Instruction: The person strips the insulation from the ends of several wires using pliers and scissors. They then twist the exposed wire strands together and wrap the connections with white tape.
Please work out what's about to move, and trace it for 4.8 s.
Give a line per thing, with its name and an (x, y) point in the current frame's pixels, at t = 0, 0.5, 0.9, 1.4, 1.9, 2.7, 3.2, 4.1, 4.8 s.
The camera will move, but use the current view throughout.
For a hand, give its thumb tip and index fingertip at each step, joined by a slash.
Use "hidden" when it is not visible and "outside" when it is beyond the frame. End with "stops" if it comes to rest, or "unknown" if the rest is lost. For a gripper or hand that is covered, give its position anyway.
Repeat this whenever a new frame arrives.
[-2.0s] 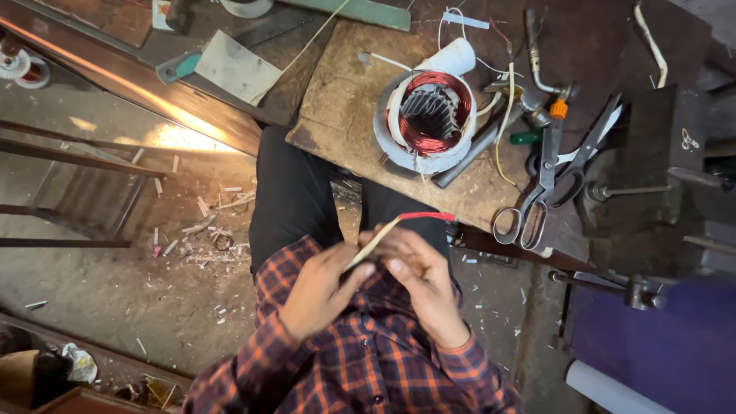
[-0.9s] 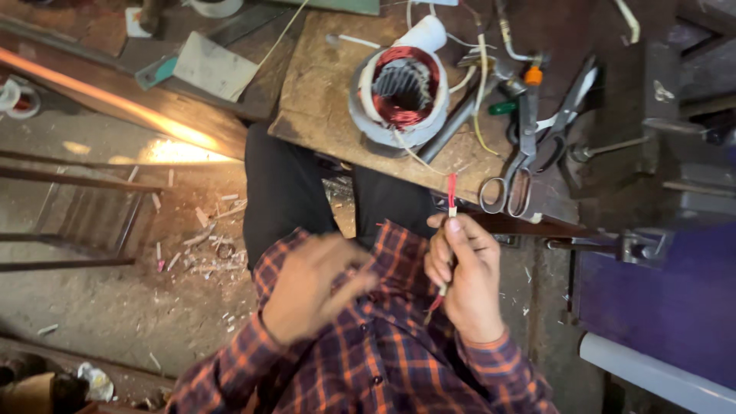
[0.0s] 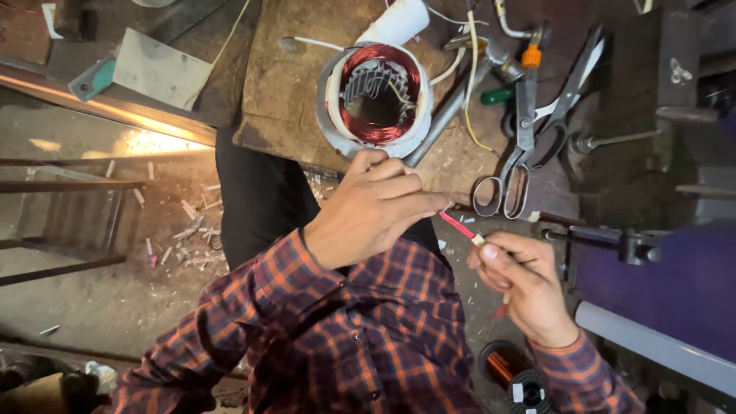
red lead wire with white sleeve: (478, 240) (476, 252) (468, 253) (469, 246) (461, 241) (447, 238) (446, 237) (466, 241) (463, 244)
left hand: (427, 217)/(444, 201) (436, 252)/(443, 221) (430, 251)/(431, 233) (415, 243)/(428, 227) (418, 242)/(423, 228) stops
right hand: (487, 248)/(472, 264) (481, 263)/(471, 267) (469, 263)/(467, 258) (469, 257)/(467, 241) (459, 249)/(461, 229) (445, 248)/(452, 238) (438, 246)/(440, 235) (505, 257)/(509, 245) (500, 255)/(501, 247)

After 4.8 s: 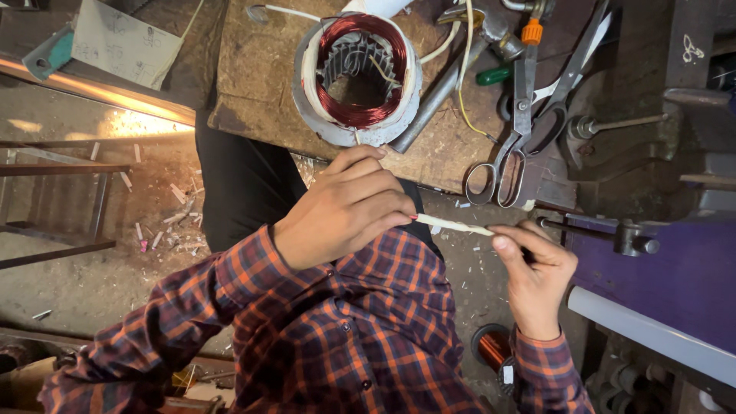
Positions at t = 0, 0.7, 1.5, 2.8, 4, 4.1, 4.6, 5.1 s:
red lead wire with white sleeve: (454, 225) (453, 225) (451, 230) (393, 260) (379, 255) (379, 255) (343, 248) (260, 123)
left hand: (407, 223)/(407, 210) (401, 226)/(408, 200) (400, 231)/(405, 214) (381, 248)/(403, 243) (356, 233)/(386, 232) (357, 231)/(387, 229) (341, 215)/(355, 221) (246, 142)/(251, 117)
right hand: (492, 237)/(494, 228) (487, 239)/(497, 228) (487, 237)/(498, 234) (409, 311)/(425, 313) (398, 326)/(412, 324) (397, 326)/(411, 323) (386, 309)/(393, 289) (446, 207)/(452, 193)

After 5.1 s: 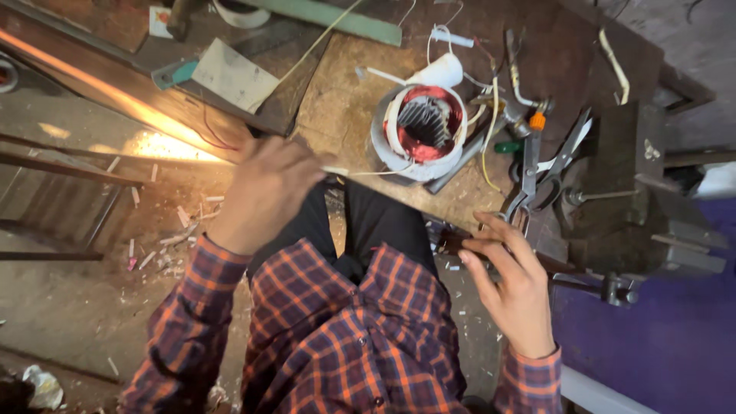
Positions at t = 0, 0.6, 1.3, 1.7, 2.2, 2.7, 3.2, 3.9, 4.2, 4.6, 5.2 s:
red lead wire with white sleeve: (322, 168) (290, 151) stops
motor stator with copper windings: (419, 131) (414, 144) (410, 138) (401, 153) (385, 145) stops
yellow wire with white sleeve: (493, 124) (493, 124) (493, 124) (493, 124) (493, 124) (485, 131) (479, 193) (388, 216) (382, 226) (373, 219) (363, 218)
left hand: (320, 178)/(329, 161) (391, 175)/(368, 130) (390, 83)/(398, 82) (413, 228)/(364, 179) (356, 184)/(345, 151) (379, 226)/(381, 220) (405, 236)/(410, 221) (391, 213)/(406, 191) (384, 210)/(404, 190) (371, 200)/(394, 182) (354, 188)/(372, 171)
right hand: (466, 255)/(473, 245) (474, 175)/(477, 143) (443, 202)/(455, 161) (456, 184)/(449, 145) (456, 194)/(461, 179) (483, 178)/(501, 171) (442, 224)/(453, 223) (380, 261)/(388, 248) (379, 264)/(388, 254) (387, 265)/(395, 262) (411, 257)/(402, 252)

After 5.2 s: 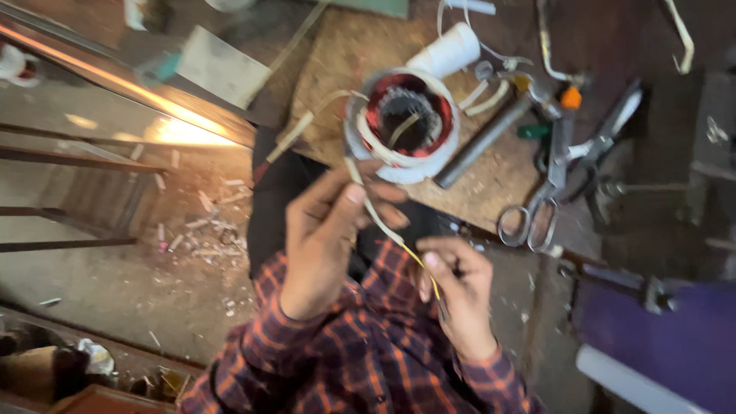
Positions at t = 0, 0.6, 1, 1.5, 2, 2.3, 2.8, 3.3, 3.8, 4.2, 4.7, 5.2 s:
yellow wire with white sleeve: (374, 213) (370, 221) (424, 245) (414, 264) (401, 268) (399, 265) (399, 275) (401, 281) (399, 288) (400, 268) (386, 249) (378, 255)
left hand: (354, 188)/(378, 165) (361, 198)/(383, 178) (404, 260)/(421, 234) (432, 264)/(440, 255) (430, 263)/(438, 255) (424, 258)/(435, 241) (428, 262)/(436, 243) (430, 267)/(439, 245) (414, 256)/(432, 248) (417, 239)/(426, 225) (410, 246)/(413, 235) (410, 254)/(415, 246)
right hand: (429, 255)/(419, 249) (422, 252)/(418, 247) (515, 244)/(475, 203) (479, 245)/(466, 241) (470, 239)/(449, 255) (445, 249)/(460, 230) (442, 244)/(454, 233) (473, 247)/(483, 240) (447, 247)/(446, 240) (440, 229)/(440, 227) (442, 241)/(427, 255) (452, 250)/(464, 248)

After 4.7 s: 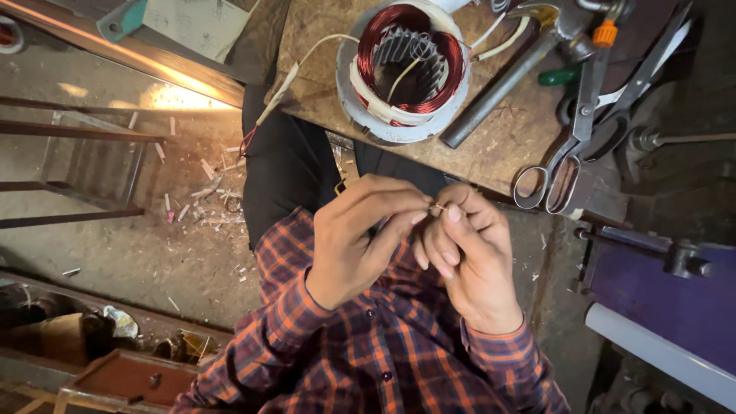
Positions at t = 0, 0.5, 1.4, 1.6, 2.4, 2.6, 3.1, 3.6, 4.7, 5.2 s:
yellow wire with white sleeve: (385, 219) (377, 225) (341, 193) (306, 172) (298, 175) (327, 205) (374, 255) (399, 255) (424, 232) (384, 199)
large steel scissors: (581, 129) (581, 129) (581, 129) (581, 129) (581, 129) (581, 129) (581, 129) (581, 129) (581, 129) (596, 100)
left hand: (418, 210)/(420, 198) (417, 219)/(422, 212) (288, 135)/(293, 113) (214, 128)/(213, 110) (200, 138)/(173, 112) (350, 236)/(321, 191) (401, 256)/(405, 243) (428, 257)/(422, 245) (431, 239)/(428, 219) (399, 201)/(397, 184)
right hand: (455, 203)/(437, 218) (467, 212)/(480, 209) (386, 261)/(381, 239) (414, 238)/(413, 221) (424, 221)/(427, 212) (436, 226)/(433, 220) (435, 252)/(441, 230) (438, 253)/(461, 251) (440, 237)/(446, 222) (563, 157)/(595, 150)

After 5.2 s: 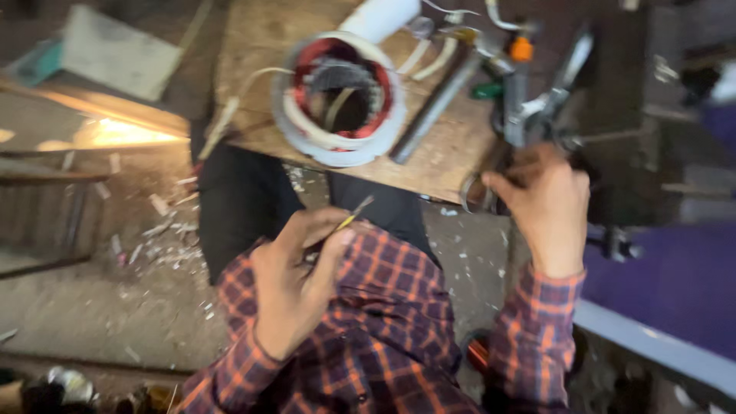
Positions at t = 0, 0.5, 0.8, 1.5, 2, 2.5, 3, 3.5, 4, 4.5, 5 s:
yellow wire with white sleeve: (333, 230) (348, 227) (356, 232) (390, 213) (418, 220) (424, 221) (427, 238) (425, 230) (423, 240) (446, 258) (394, 228)
large steel scissors: (514, 124) (503, 199) (403, 247) (456, 230) (464, 241) (458, 235) (466, 240) (456, 238) (462, 240) (473, 255) (431, 227)
left hand: (348, 231)/(345, 215) (361, 224)/(358, 211) (379, 222)/(378, 208) (413, 219)/(417, 206) (429, 222)/(432, 209) (432, 225)/(434, 211) (434, 239)/(439, 226) (422, 230)/(429, 218) (422, 240)/(433, 237) (445, 268)/(445, 255) (389, 227)/(399, 231)
right hand: (496, 174)/(522, 166) (501, 220)/(480, 246) (380, 312)/(393, 263) (419, 261)/(426, 263) (406, 274)/(443, 230) (430, 240)/(460, 228) (460, 246)/(482, 235) (423, 253)/(462, 239) (456, 245)/(478, 239) (463, 238)/(481, 245) (406, 255)/(447, 230)

